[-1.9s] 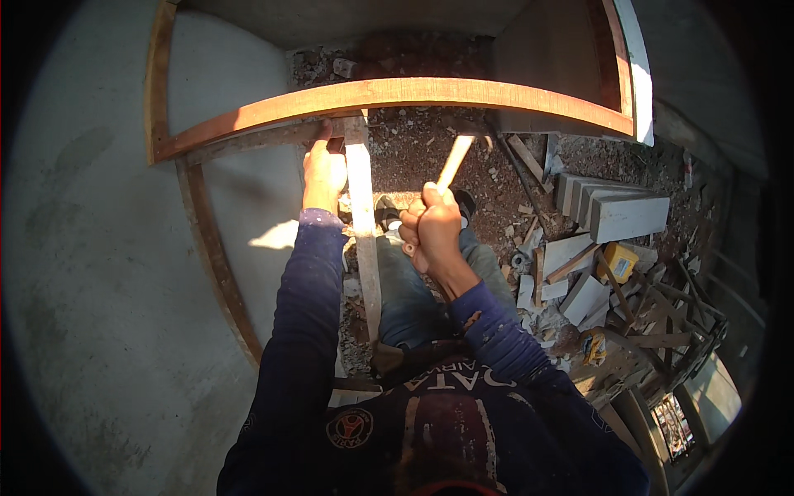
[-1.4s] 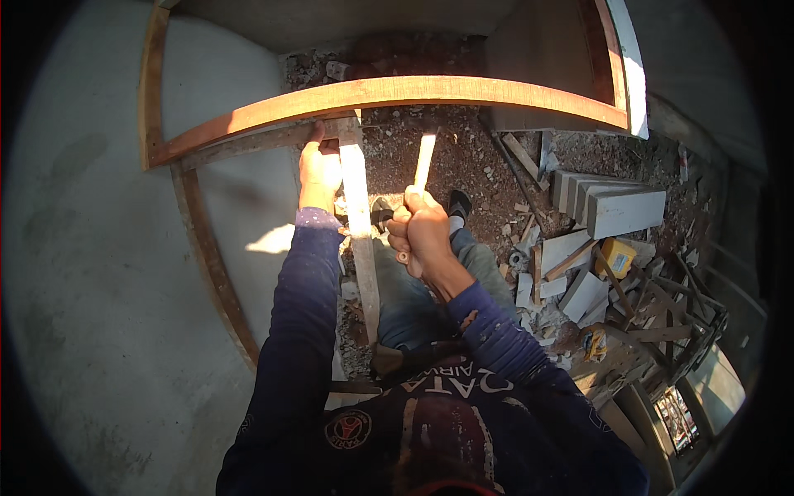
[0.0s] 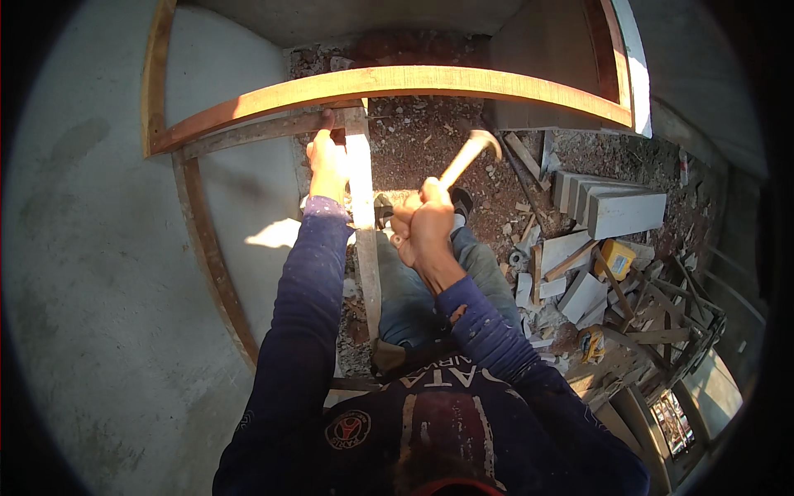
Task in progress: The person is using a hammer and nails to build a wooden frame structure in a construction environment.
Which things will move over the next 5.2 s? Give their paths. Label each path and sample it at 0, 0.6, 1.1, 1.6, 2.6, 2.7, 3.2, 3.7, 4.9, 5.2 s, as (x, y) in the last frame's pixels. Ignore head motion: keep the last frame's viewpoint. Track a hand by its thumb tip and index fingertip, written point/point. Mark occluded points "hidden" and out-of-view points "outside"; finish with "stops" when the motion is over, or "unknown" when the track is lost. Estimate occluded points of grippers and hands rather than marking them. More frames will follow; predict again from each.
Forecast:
claw hammer with wooden handle: (458, 166) (489, 172) (523, 188) (399, 167) (539, 195) (543, 213) (395, 165) (459, 155) (460, 149) (388, 165)
left hand: (328, 112)/(338, 121) (324, 113)/(334, 126) (326, 113)/(328, 127) (330, 109)/(331, 126) (326, 109)/(325, 127) (330, 107)/(327, 125) (331, 109)/(329, 123) (321, 113)/(324, 127) (323, 113)/(322, 128) (326, 110)/(328, 123)
right hand: (423, 183)/(423, 211) (474, 177)/(465, 192) (494, 174)/(485, 196) (402, 179)/(399, 198) (522, 188)/(514, 207) (521, 186)/(506, 203) (413, 178)/(412, 195) (446, 170)/(442, 189) (445, 161)/(443, 177) (371, 187)/(378, 205)

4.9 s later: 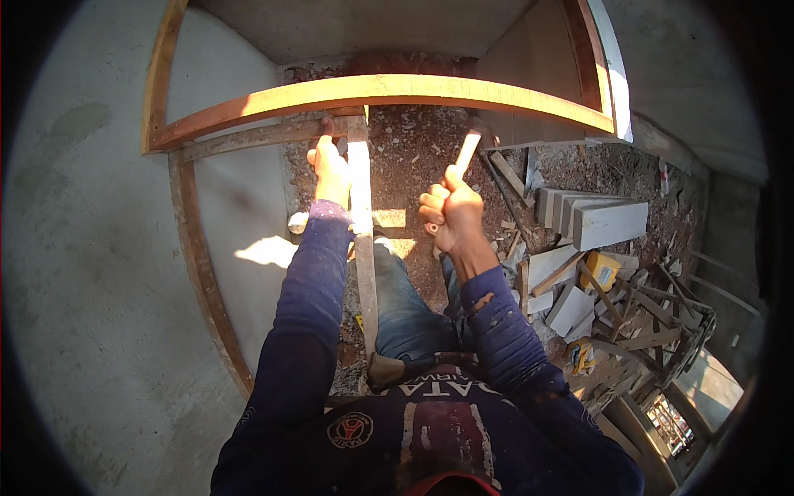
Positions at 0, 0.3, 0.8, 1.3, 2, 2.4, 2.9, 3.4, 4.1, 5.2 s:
claw hammer with wooden handle: (464, 159) (395, 171) (456, 173) (513, 182) (481, 161) (495, 182) (437, 153) (503, 196) (466, 221) (510, 240)
left hand: (331, 120)/(326, 137) (333, 117)/(332, 133) (338, 124)/(325, 146) (336, 122)/(327, 141) (330, 120)/(325, 130) (341, 116)/(335, 127) (340, 117)/(336, 136) (370, 229)/(359, 228) (497, 335)/(497, 329) (458, 310)/(459, 306)
right hand: (448, 170)/(447, 185) (377, 193)/(383, 210) (445, 186)/(446, 204) (498, 176)/(490, 193) (469, 173)/(464, 192) (467, 179)/(458, 191) (429, 174)/(433, 191) (499, 207)/(507, 211) (489, 210)/(489, 203) (539, 252)/(535, 250)

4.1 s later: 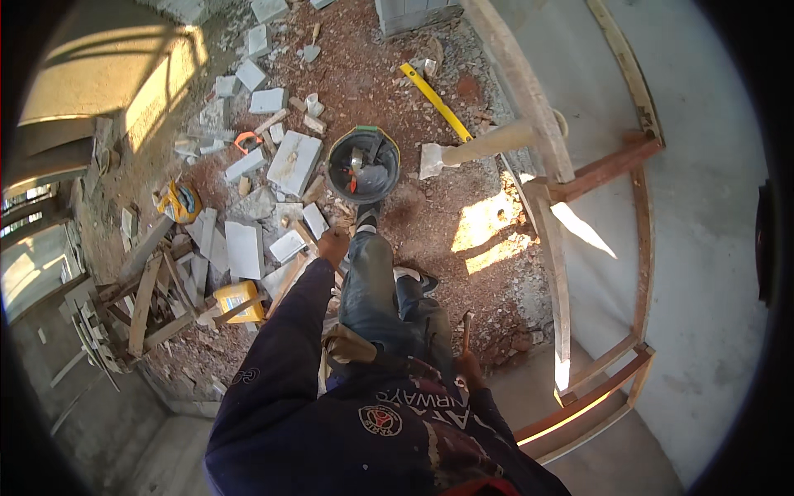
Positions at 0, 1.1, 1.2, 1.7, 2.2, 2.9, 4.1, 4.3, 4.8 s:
claw hammer with wooden handle: (465, 340) (447, 366) (449, 367) (444, 368) (449, 353) (469, 355) (570, 349) (584, 319) (594, 322)
left hand: (350, 233)/(350, 235) (370, 195)/(369, 197) (369, 194)/(366, 197) (367, 191)/(366, 193) (333, 210)/(335, 210) (539, 320)/(536, 320) (611, 303)/(610, 300) (613, 289)/(610, 289) (615, 299)/(614, 298)
right hand: (458, 361)/(459, 364) (438, 386)/(443, 387) (438, 387)/(443, 387) (433, 388)/(438, 389) (438, 374)/(443, 373) (447, 366)/(447, 366) (565, 356)/(563, 350) (577, 319)/(581, 317) (591, 322)/(596, 313)

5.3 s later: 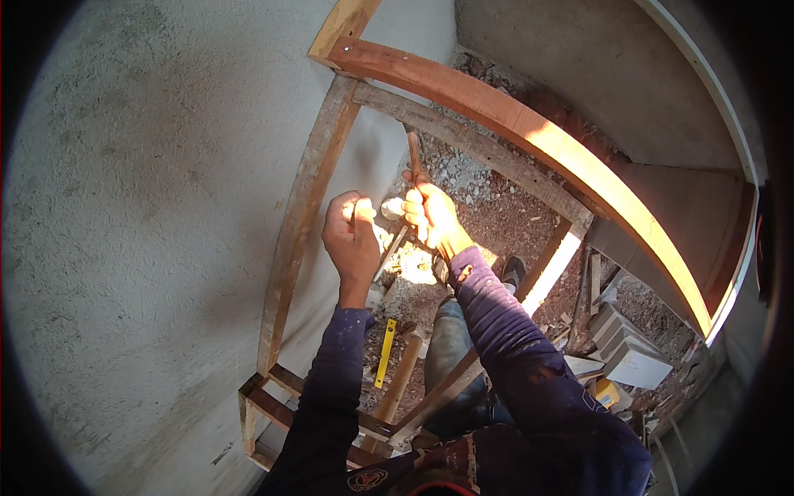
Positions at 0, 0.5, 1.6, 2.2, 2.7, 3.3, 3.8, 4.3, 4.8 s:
claw hammer with wooden handle: (416, 161) (411, 159) (425, 177) (411, 143) (436, 168) (432, 153) (411, 145) (423, 156) (469, 172)
left hand: (364, 202)/(365, 198) (332, 130)/(330, 126) (355, 90)/(357, 83) (356, 93)/(363, 86) (366, 124)/(365, 116) (367, 80)/(386, 71) (368, 77)/(386, 68) (367, 84)/(388, 76) (364, 109)/(364, 92)
right hand: (420, 176)/(404, 172) (421, 172)/(401, 171) (408, 210)/(414, 198) (403, 177)/(410, 180) (422, 194)/(425, 200) (408, 185)/(410, 185) (402, 175)/(410, 178) (404, 186)/(409, 185) (441, 203)/(441, 201)

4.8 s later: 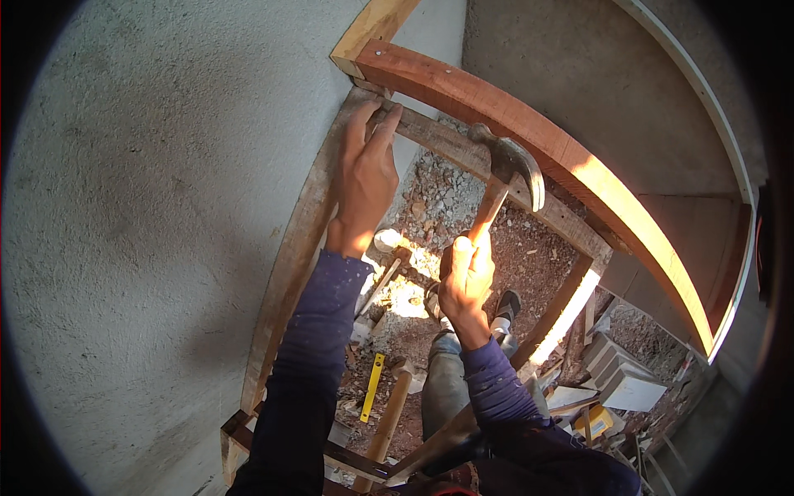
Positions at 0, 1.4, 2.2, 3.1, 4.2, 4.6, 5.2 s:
claw hammer with wooden handle: (489, 208) (425, 174) (448, 191) (446, 189) (466, 197) (460, 187) (502, 221)
left hand: (385, 131)/(387, 112) (372, 113)/(374, 106) (381, 129)/(380, 119) (356, 98)/(392, 116) (357, 95)/(382, 97) stops
right hand: (459, 241)/(457, 238) (421, 210)/(429, 212) (432, 221)/(435, 225) (424, 213)/(427, 216) (432, 216)/(436, 213) (435, 210)/(433, 210) (451, 230)/(450, 229)

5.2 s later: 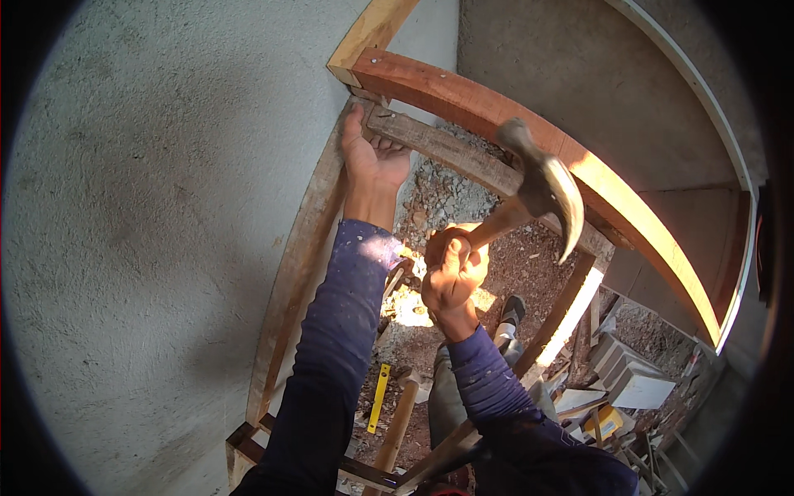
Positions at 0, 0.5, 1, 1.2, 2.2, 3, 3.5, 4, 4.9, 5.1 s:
claw hammer with wooden handle: (499, 223) (430, 186) (505, 210) (428, 186) (435, 181) (505, 192) (510, 214) (434, 190) (511, 221) (436, 179)
right hand: (449, 235)/(448, 234) (424, 214)/(428, 216) (464, 221)/(457, 225) (421, 220)/(427, 225) (431, 210)/(436, 217) (463, 211)/(463, 219) (464, 217)/(463, 227) (431, 222)/(436, 227) (457, 227)/(454, 234) (429, 210)/(437, 223)

